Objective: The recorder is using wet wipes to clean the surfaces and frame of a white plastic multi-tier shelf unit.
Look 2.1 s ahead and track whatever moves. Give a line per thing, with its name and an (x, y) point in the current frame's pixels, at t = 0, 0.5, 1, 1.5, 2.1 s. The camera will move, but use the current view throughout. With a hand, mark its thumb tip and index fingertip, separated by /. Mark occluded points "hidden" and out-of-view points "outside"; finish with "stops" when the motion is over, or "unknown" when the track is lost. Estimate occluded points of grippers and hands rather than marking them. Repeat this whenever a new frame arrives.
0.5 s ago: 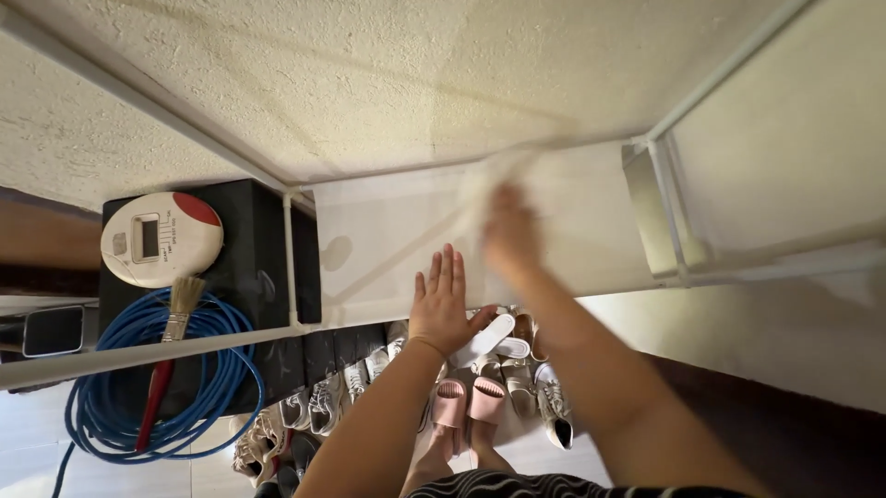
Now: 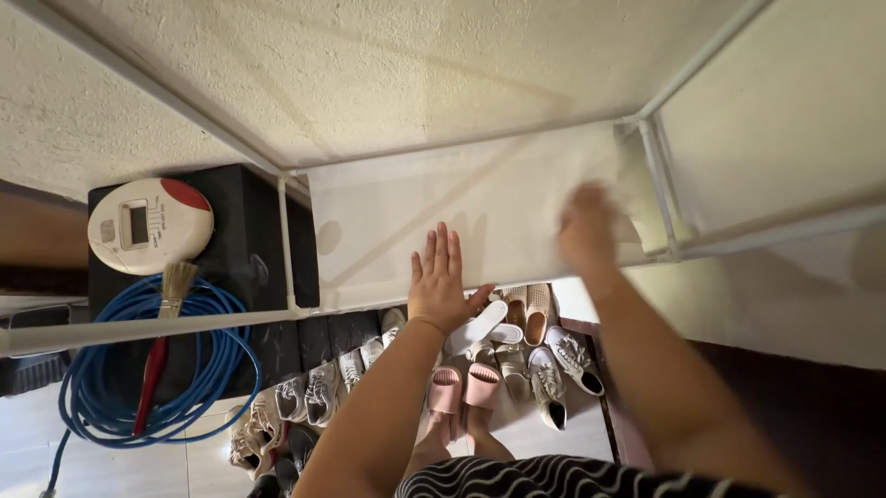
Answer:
white wet wipe: (592, 187) (552, 196) (539, 206) (525, 220) (505, 214)
right hand: (558, 219)/(567, 198) (546, 233)/(555, 227) (546, 230)/(553, 224) (512, 254)/(521, 243) (497, 258)/(503, 249)

